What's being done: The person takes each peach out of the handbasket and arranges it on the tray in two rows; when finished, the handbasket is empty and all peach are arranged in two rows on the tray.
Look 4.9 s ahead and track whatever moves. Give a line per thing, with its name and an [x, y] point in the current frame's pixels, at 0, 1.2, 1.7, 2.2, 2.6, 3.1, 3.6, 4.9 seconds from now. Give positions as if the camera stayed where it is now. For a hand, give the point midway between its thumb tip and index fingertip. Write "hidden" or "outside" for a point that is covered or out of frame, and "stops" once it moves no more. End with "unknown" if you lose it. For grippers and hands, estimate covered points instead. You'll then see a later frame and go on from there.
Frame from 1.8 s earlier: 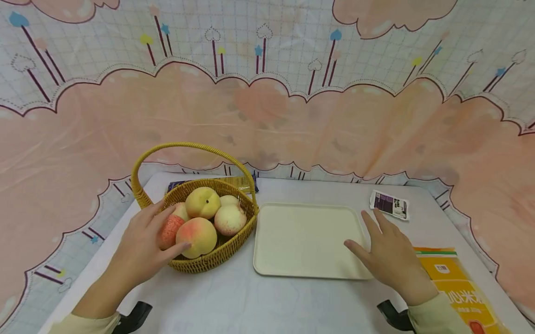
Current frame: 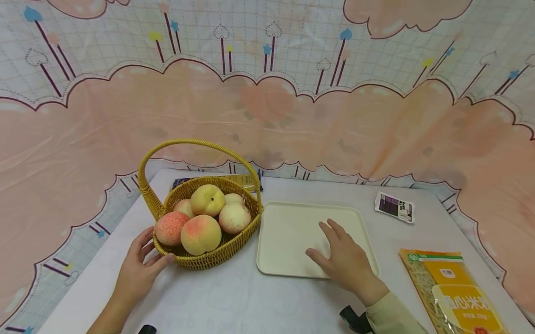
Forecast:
yellow peach with a pink blush: [201, 235] [201, 235] [201, 235] [201, 235] [205, 239] [205, 239] [211, 239] [267, 228]
right hand: [308, 236] [251, 237] [220, 244] [207, 240] [203, 237] [202, 238] [206, 236] [264, 227]

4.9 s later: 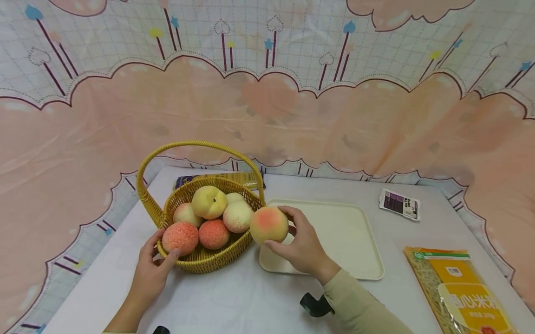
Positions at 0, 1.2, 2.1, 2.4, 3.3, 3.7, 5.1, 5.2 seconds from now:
yellow peach with a pink blush: [269, 225] [288, 207] [280, 205] stops
right hand: [266, 225] [284, 204] [276, 202] [276, 201] [275, 199] [275, 199] [256, 214] [252, 215]

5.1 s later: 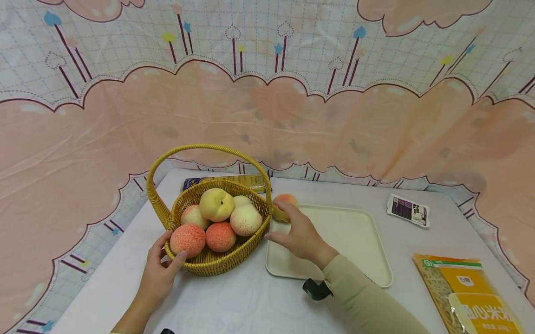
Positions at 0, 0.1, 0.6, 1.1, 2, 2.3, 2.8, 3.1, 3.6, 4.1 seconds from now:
cream peach with red speckles: [246, 220] [246, 220] [246, 220] [246, 220] [244, 220] [244, 220] [243, 220] [243, 221] [248, 223] [256, 225]
right hand: [263, 217] [259, 218] [244, 224] [237, 221] [234, 218] [234, 218] [234, 217] [234, 218] [240, 222] [248, 224]

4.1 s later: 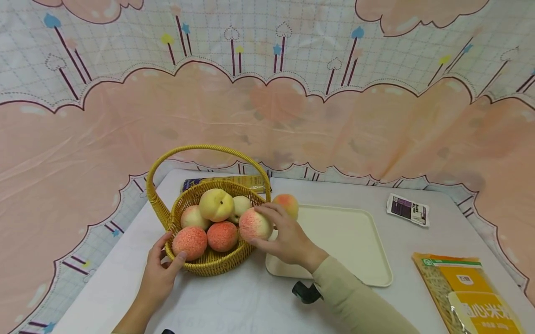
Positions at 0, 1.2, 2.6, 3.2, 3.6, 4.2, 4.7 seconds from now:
cream peach with red speckles: [256, 225] [276, 223] [312, 210] stops
right hand: [247, 225] [271, 223] [307, 208] stops

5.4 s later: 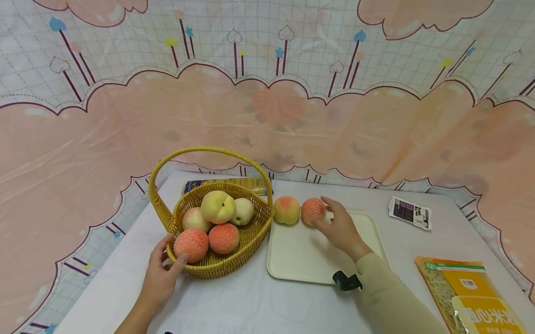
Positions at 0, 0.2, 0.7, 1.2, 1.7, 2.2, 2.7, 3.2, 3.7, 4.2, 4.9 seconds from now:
yellow peach with a pink blush: [218, 207] [218, 207] [218, 207] [218, 207] [218, 207] [218, 207] [217, 206] [221, 209] [225, 210] [222, 216] [232, 220]
right hand: [311, 208] [302, 210] [266, 223] [234, 214] [222, 205] [216, 202] [213, 200] [214, 203] [218, 207] [214, 213] [224, 216]

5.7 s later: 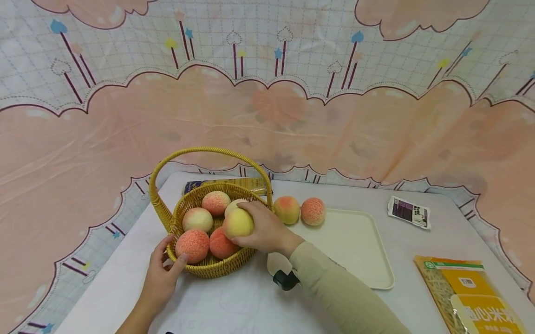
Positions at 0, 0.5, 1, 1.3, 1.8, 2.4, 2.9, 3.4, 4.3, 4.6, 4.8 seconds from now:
yellow peach with a pink blush: [239, 225] [245, 226] [255, 225] [266, 224] [297, 217] [324, 216] [340, 215] [345, 216] [339, 214] stops
right hand: [230, 220] [239, 222] [249, 223] [262, 222] [292, 217] [322, 216] [338, 213] [343, 214] [337, 212] stops

